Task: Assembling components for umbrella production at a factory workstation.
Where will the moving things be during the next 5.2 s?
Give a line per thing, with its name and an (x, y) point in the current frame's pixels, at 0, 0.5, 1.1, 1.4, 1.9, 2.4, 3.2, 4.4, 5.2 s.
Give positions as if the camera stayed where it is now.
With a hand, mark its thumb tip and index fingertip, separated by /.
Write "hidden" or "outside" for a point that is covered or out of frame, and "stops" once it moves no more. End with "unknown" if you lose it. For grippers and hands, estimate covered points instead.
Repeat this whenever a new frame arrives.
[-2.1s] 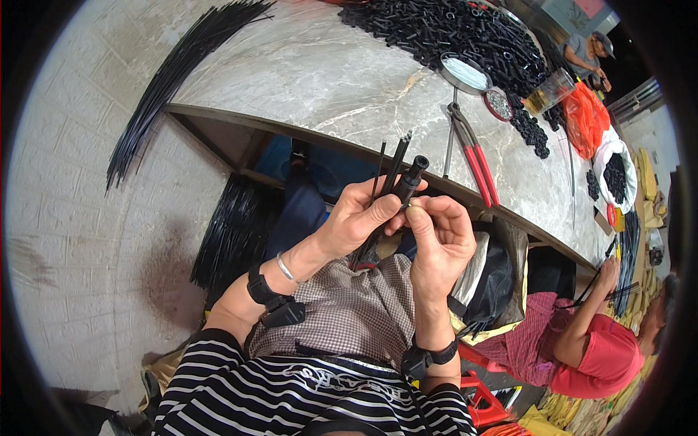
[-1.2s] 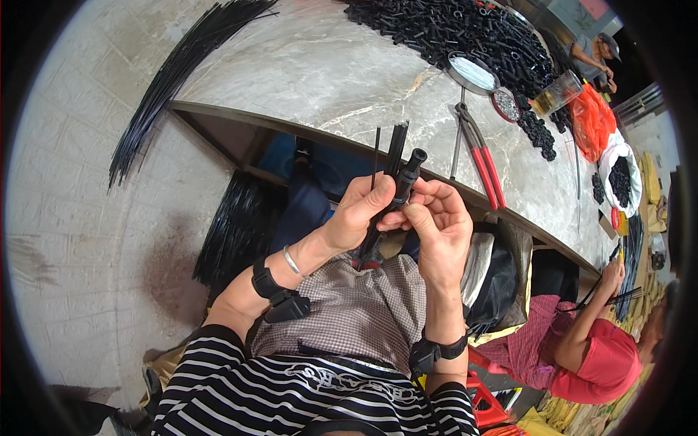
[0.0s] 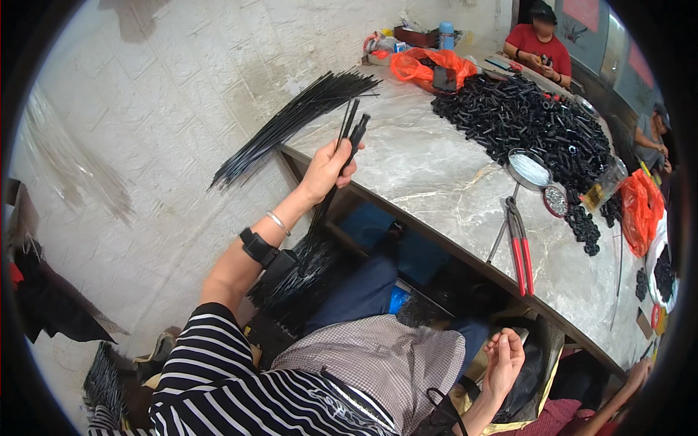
bundle of black umbrella ribs with runner: (332, 183) (317, 205) (318, 199) (324, 199) (330, 185) (379, 175) (431, 250) (424, 253) (419, 244)
red-handled pliers: (518, 244) (518, 244) (518, 244) (518, 244) (518, 230) (534, 275) (457, 322) (459, 321) (516, 261)
left hand: (347, 140)/(362, 148) (344, 169)/(342, 177) (351, 165)/(342, 155) (355, 163)/(358, 167) (332, 133)/(371, 156) (365, 107)/(420, 149) (440, 215)/(467, 252) (443, 230)/(459, 254) (420, 181)/(466, 219)
right hand: (505, 335)/(504, 329) (497, 335)/(496, 331) (495, 341)/(494, 337) (517, 330)/(517, 326) (512, 246)/(532, 228) (526, 287)/(521, 280) (460, 348)/(446, 332) (462, 343)/(451, 328) (513, 290)/(524, 274)

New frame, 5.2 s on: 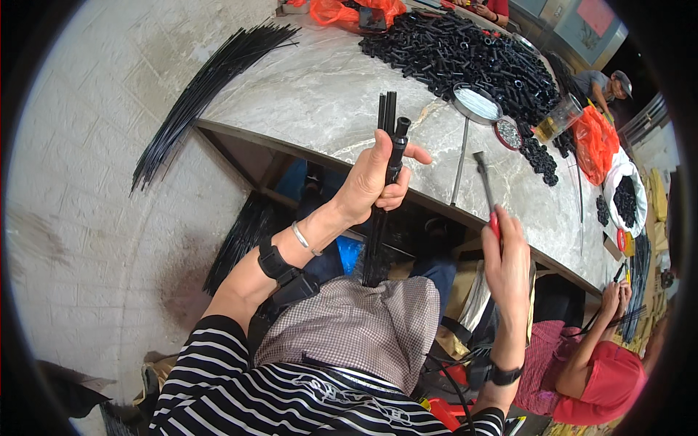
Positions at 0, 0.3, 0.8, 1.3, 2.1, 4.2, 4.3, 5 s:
bundle of black umbrella ribs with runner: (382, 202) (356, 173) (342, 215) (360, 257) (454, 309) (437, 265) (438, 259) (467, 198)
left hand: (375, 130)/(427, 166) (384, 133)/(389, 140) (180, 116)/(194, 127) (179, 171)/(195, 179) (229, 199)/(275, 191) (498, 174)/(511, 160) (496, 169)/(509, 157) (463, 169)/(474, 149)
right hand: (487, 233)/(495, 215) (502, 228)/(511, 214) (422, 309)/(430, 272) (472, 295)/(453, 275) (574, 327)/(548, 318) (486, 203)/(472, 213) (484, 198)/(469, 208) (474, 199)/(472, 184)

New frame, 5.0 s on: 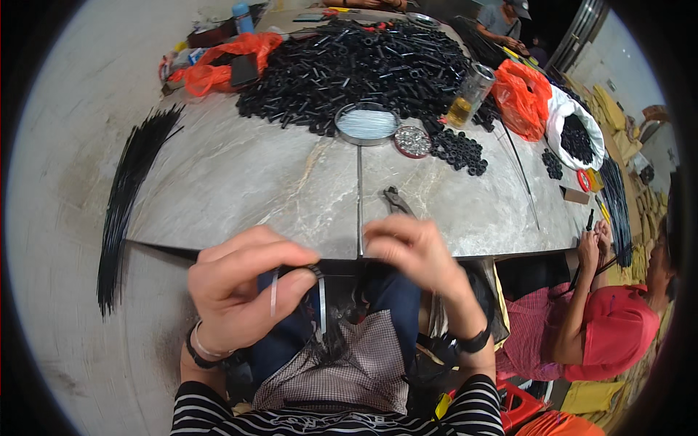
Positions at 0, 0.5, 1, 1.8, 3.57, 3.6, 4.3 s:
bundle of black umbrella ribs with runner: (314, 311) (313, 294) (313, 301) (317, 317) (322, 330) stops
small black plastic ring cap: hidden hidden (459, 166) (454, 199) (454, 199) (454, 199) (446, 176)
left hand: (308, 274)/(309, 252) (300, 258)/(299, 235) (293, 255)/(294, 231) (299, 254)/(300, 234) (298, 264)/(298, 242) (298, 264)/(298, 242) (344, 258)/(350, 240)
right hand: (372, 250)/(369, 231) (464, 161)/(462, 151) (458, 171)/(459, 159) (467, 194)/(466, 180) (467, 200)/(463, 190) (466, 200)/(463, 190) (449, 188)/(446, 173)

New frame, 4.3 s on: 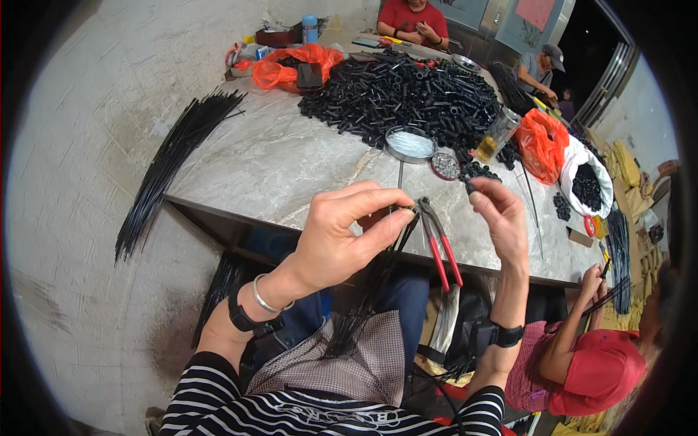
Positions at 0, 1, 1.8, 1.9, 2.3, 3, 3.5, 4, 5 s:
bundle of black umbrella ribs with runner: (373, 278) (345, 338) (347, 326) (342, 329) (339, 325) (351, 323) (356, 323) (366, 315) (365, 278)
small black plastic ring cap: (471, 187) (393, 244) (379, 230) (378, 237) (374, 228) (386, 223) (385, 228) (384, 226) (388, 198)
left hand: (400, 217)/(407, 204) (392, 257)/(409, 218) (363, 235)/(382, 204) (361, 240)/(376, 209) (358, 242)/(373, 212) (374, 240)/(389, 200) (377, 238)/(393, 203) (378, 242)/(396, 212) (380, 218)/(396, 185)
right hand: (473, 197)/(471, 186) (421, 256)/(418, 232) (389, 264)/(384, 216) (391, 253)/(386, 222) (388, 243)/(392, 222) (400, 238)/(407, 219) (398, 244)/(411, 225) (395, 252)/(406, 235) (400, 212)/(402, 186)

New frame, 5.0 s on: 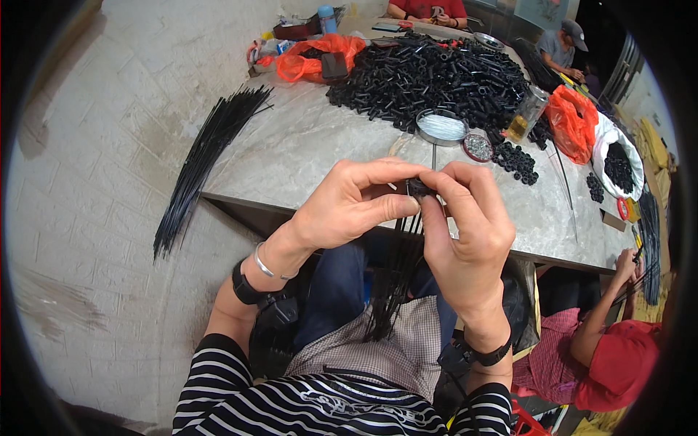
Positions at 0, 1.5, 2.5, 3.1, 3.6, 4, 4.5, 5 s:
bundle of black umbrella ribs with runner: (398, 267) (399, 272) (365, 323) (386, 299) (401, 276) (400, 276) (387, 315) (387, 335)
small black plastic ring cap: (419, 187) (409, 192) (384, 221) (411, 203) (415, 185) (421, 186) (418, 218) (432, 249)
left hand: (412, 208)/(427, 174) (407, 203)/(420, 183) (375, 236)/(395, 205) (408, 211)/(421, 185) (415, 193)/(423, 173) (411, 197)/(424, 172) (414, 244)/(419, 204) (422, 273)/(449, 231)
right hand: (432, 201)/(432, 176) (421, 218)/(435, 201) (392, 247)/(402, 246) (418, 230)/(427, 220) (422, 209)/(431, 202) (423, 208)/(433, 204) (403, 265)/(426, 235) (419, 279)/(430, 259)

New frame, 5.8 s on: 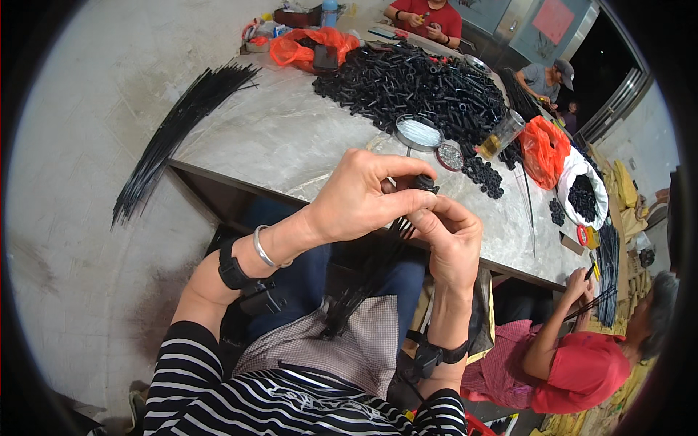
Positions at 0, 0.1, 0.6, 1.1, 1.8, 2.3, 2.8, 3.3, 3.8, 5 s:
bundle of black umbrella ribs with runner: (376, 262) (376, 258) (364, 246) (356, 250) (414, 215) (394, 331) (376, 322) (375, 293) (372, 305) (327, 242)
small black plastic ring cap: (424, 183) (422, 182) (403, 170) (390, 171) (446, 76) (418, 258) (385, 292) (378, 277) (377, 295) (346, 193)
left hand: (420, 199)/(429, 179) (420, 197)/(429, 177) (399, 180)/(412, 162) (390, 187)/(403, 167) (447, 80)/(476, 69) (400, 278)/(443, 215) (376, 316)/(409, 247) (374, 291)/(399, 249) (380, 303)/(401, 273) (334, 181)/(363, 196)
right hand: (415, 212)/(416, 204) (414, 208)/(415, 201) (393, 195)/(397, 200) (376, 194)/(387, 193) (448, 200)/(468, 174) (409, 304)/(453, 263) (401, 311)/(411, 304) (396, 288)/(392, 298) (397, 293)/(389, 318) (433, 250)/(436, 241)

